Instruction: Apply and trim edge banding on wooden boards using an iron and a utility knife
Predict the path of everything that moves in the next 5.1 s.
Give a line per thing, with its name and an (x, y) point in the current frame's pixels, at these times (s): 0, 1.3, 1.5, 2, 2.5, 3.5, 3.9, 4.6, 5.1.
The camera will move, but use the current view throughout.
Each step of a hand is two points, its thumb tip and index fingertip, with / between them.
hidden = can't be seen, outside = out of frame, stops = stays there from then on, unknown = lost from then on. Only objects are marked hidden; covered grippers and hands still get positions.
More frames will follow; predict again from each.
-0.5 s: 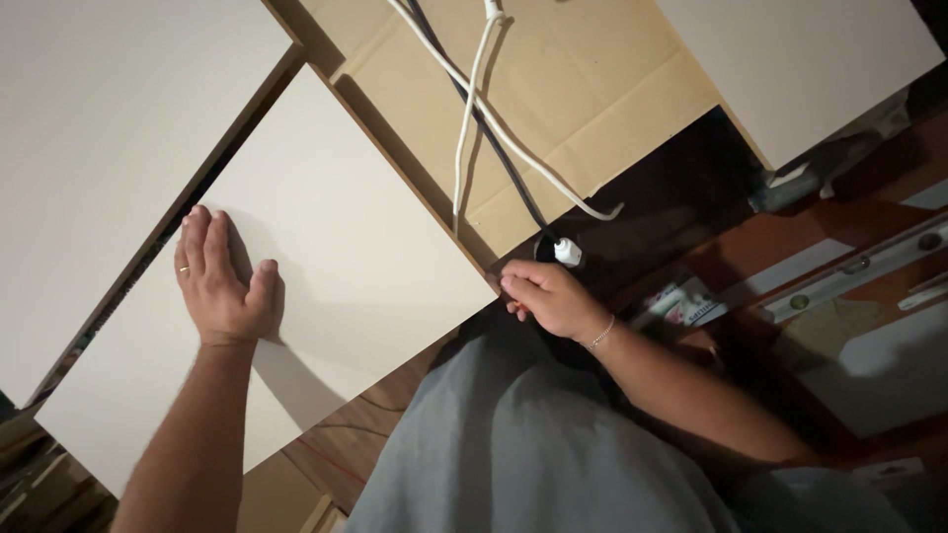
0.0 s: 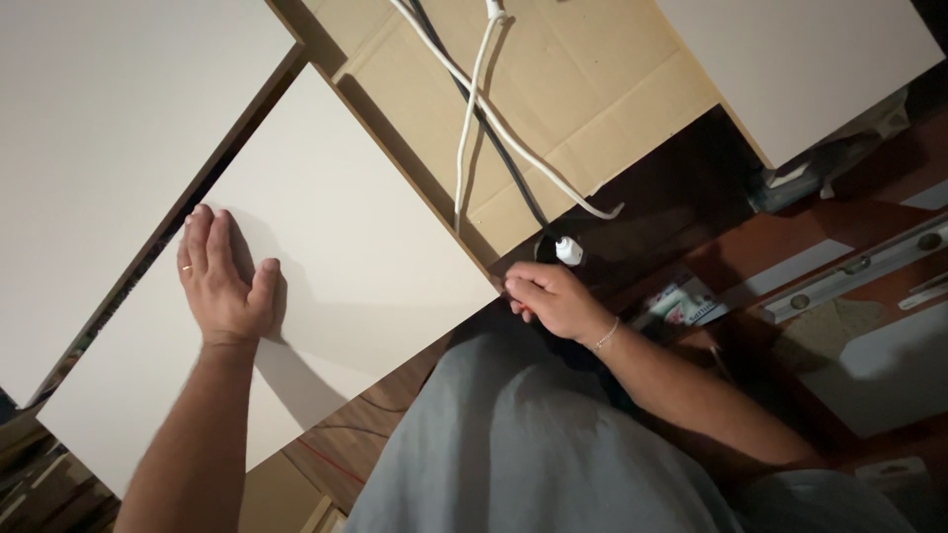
orange and black utility knife: (517, 301) (551, 323) (581, 316) (551, 360) (506, 362) (521, 324) (515, 325) (517, 334) (521, 352)
left hand: (276, 262)/(222, 216) (275, 261)/(219, 218) (276, 260)/(217, 216) (276, 271)/(248, 257) (319, 396)/(276, 346) (180, 335)/(136, 304) (176, 323)/(128, 296) (182, 320)/(134, 293) (185, 317)/(134, 293)
right hand: (509, 282)/(503, 297) (546, 296)/(521, 292) (579, 269)/(561, 283) (537, 333)/(534, 316) (485, 352)/(465, 313) (498, 298)/(511, 319) (491, 300)/(505, 321) (492, 309)/(501, 329) (492, 318)/(498, 332)

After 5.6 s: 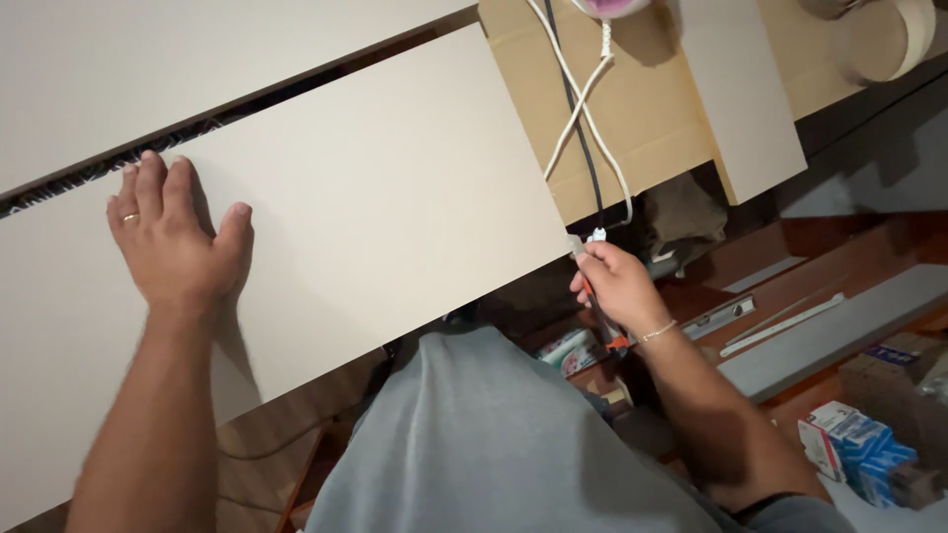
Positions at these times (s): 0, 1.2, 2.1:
orange and black utility knife: (597, 295) (568, 308) (572, 306)
left hand: (239, 210)/(184, 165) (237, 221)/(181, 169) (210, 253)/(175, 199)

